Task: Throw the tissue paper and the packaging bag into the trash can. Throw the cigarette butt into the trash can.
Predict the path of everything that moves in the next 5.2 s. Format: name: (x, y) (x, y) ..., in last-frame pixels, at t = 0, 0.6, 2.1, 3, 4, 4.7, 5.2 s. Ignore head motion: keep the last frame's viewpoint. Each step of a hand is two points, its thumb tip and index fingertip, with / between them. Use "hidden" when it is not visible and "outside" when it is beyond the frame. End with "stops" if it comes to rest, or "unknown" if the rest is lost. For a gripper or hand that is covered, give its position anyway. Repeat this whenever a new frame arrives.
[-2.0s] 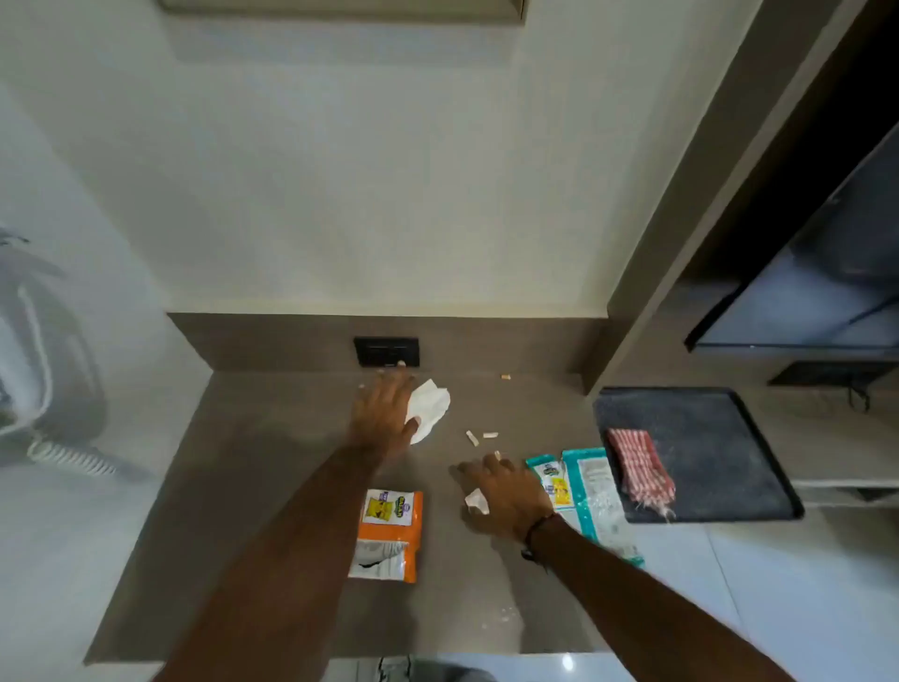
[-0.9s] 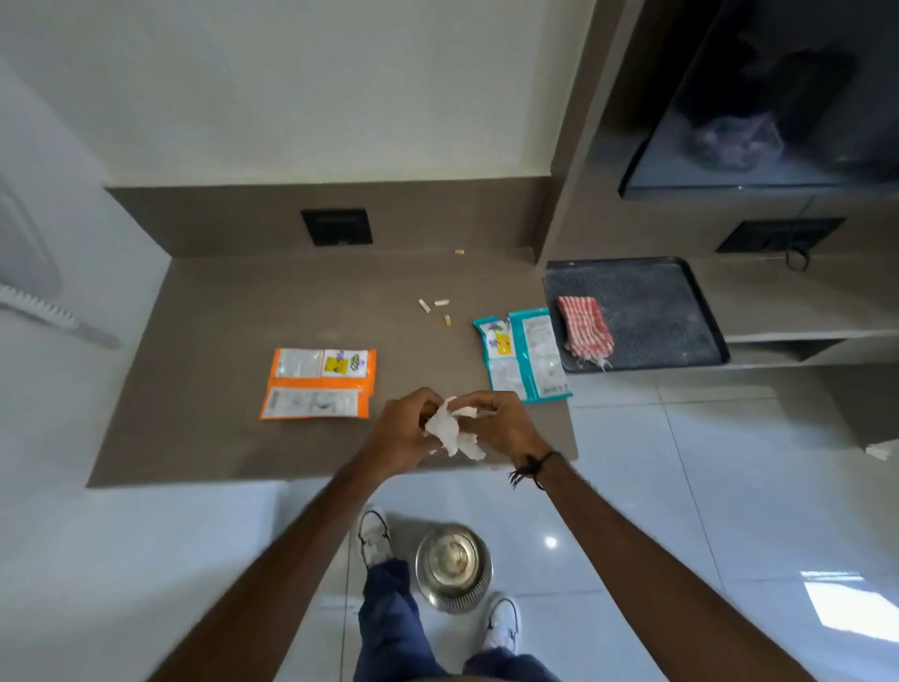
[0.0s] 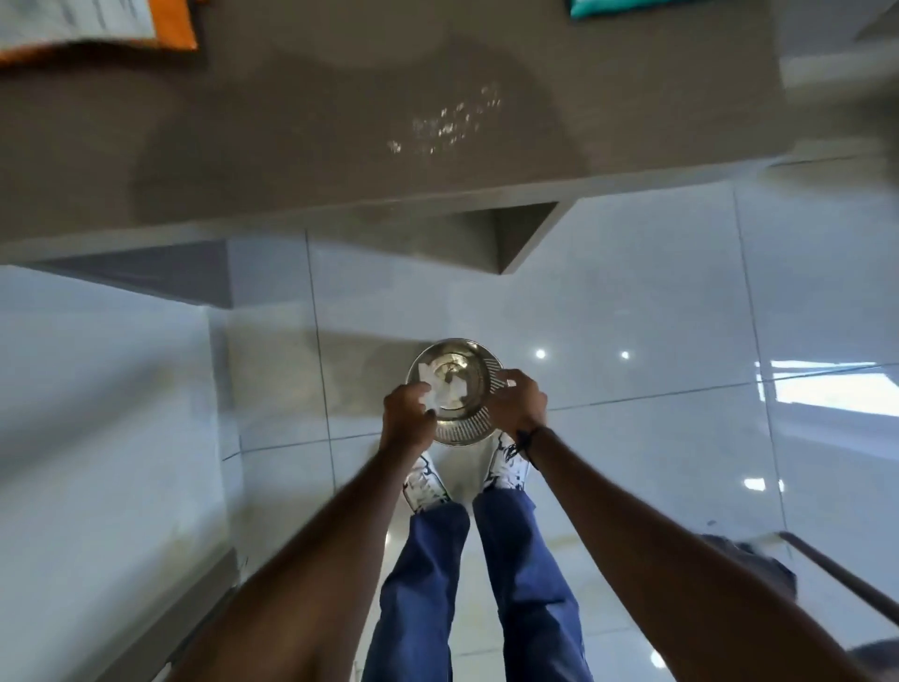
orange snack bag: (95, 25) (95, 25) outside (577, 228) (449, 384) stops
teal snack bag: (618, 6) (618, 6) outside (611, 116) (444, 361) stops
left hand: (426, 413)/(426, 389) (102, 193)/(122, 179) outside (574, 203)/(532, 149) (440, 434)/(425, 384) outside outside
right hand: (483, 396)/(494, 379) (356, 220)/(342, 227) outside (710, 197)/(707, 115) (512, 423)/(517, 381) outside outside

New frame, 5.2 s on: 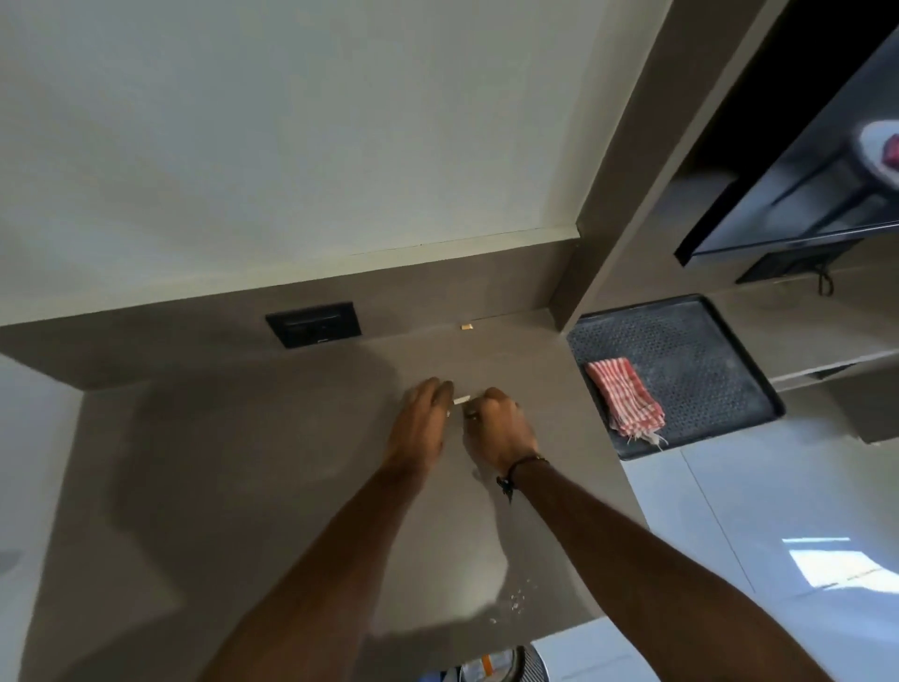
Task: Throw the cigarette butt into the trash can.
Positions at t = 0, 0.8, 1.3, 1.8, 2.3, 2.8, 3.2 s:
white cigarette butt: hidden hidden (451, 446) (486, 572) (464, 558) hidden hidden
white cigarette butt: (462, 399) hidden hidden (489, 560) (466, 549) hidden hidden
left hand: (434, 418)/(446, 382) (425, 410)/(448, 389) (443, 449)/(453, 446) (478, 583)/(501, 570) (454, 572)/(475, 561) outside outside
right hand: (476, 418)/(469, 415) (474, 333)/(469, 332) (519, 401)/(530, 401) (570, 518)/(559, 502) (539, 466)/(535, 454) outside outside

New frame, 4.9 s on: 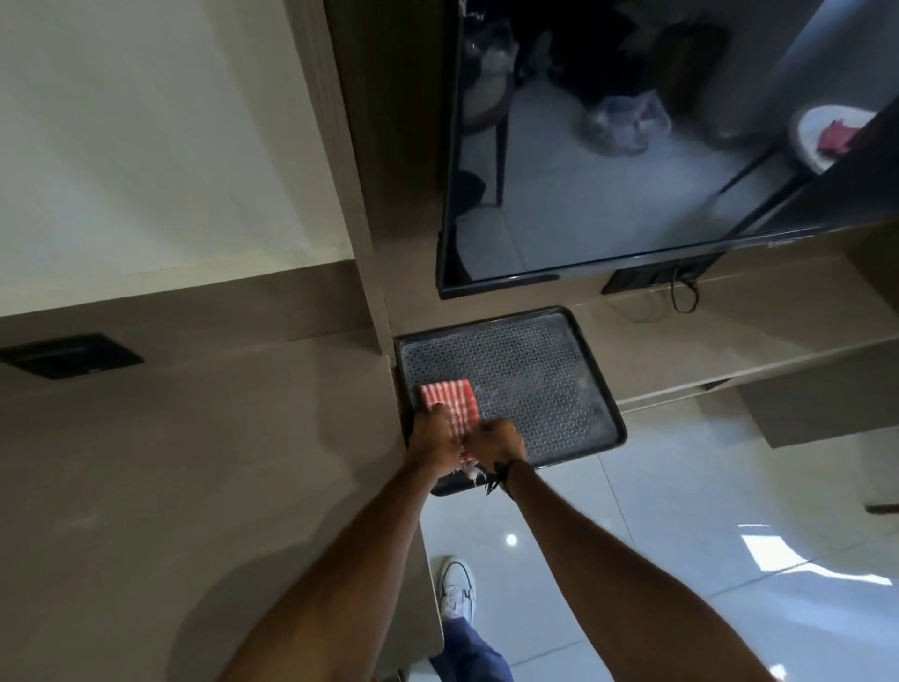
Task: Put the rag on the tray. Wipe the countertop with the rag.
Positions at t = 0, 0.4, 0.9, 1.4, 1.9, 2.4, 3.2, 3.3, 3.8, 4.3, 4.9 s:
red and white checked rag: (452, 412) (401, 424) (379, 477) (379, 477) (379, 477) (379, 477) (379, 477) (379, 477) (370, 471) (375, 534) (283, 592)
left hand: (458, 439)/(452, 422) (379, 477)/(384, 434) outside/(344, 651) outside outside outside outside outside outside outside outside
right hand: (470, 431)/(471, 445) (413, 452)/(412, 455) (415, 661)/(423, 656) outside outside outside outside outside (303, 570)/(356, 510) (333, 598)/(339, 556) outside/(256, 643)

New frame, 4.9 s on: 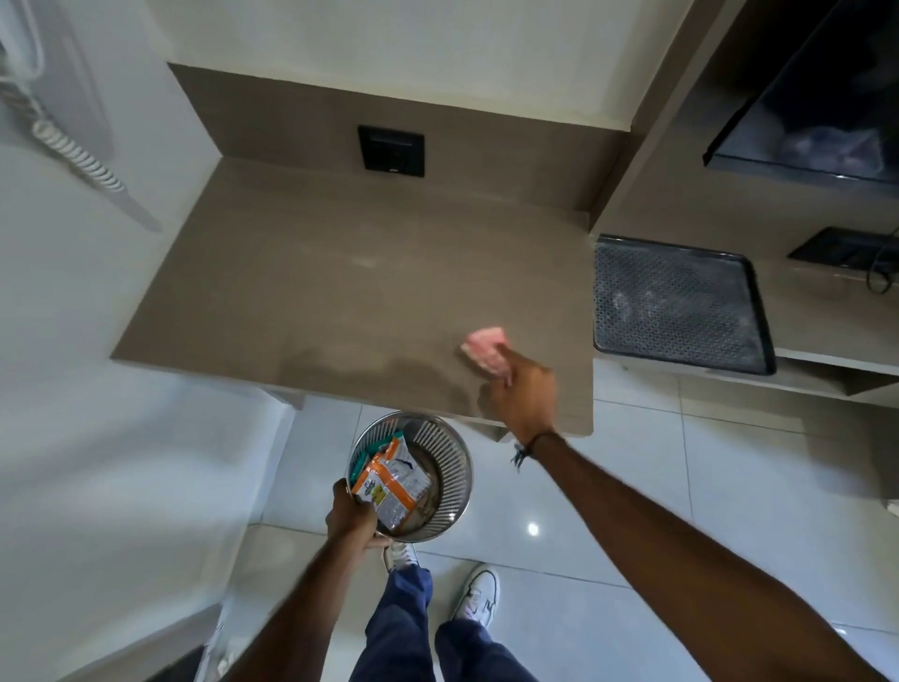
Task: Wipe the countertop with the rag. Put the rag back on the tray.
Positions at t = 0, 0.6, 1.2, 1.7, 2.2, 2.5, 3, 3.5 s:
red and white checked rag: (487, 352) (462, 357) (538, 370) stops
round metal trash can: (410, 477) (422, 474) (450, 493) (458, 508) (445, 511) stops
left hand: (373, 487)/(363, 487) (385, 478)/(377, 478) (420, 486)/(408, 487) (423, 507)/(425, 498) (412, 514)/(416, 501) (422, 521)/(416, 510) (460, 467)/(470, 460) (540, 353)/(535, 344)
right hand: (500, 381)/(490, 353) (477, 378)/(467, 357) (520, 475)/(539, 468) (494, 521)/(488, 517) (477, 529)/(472, 521) (471, 532)/(474, 525) (519, 472)/(514, 489) (564, 362)/(571, 366)

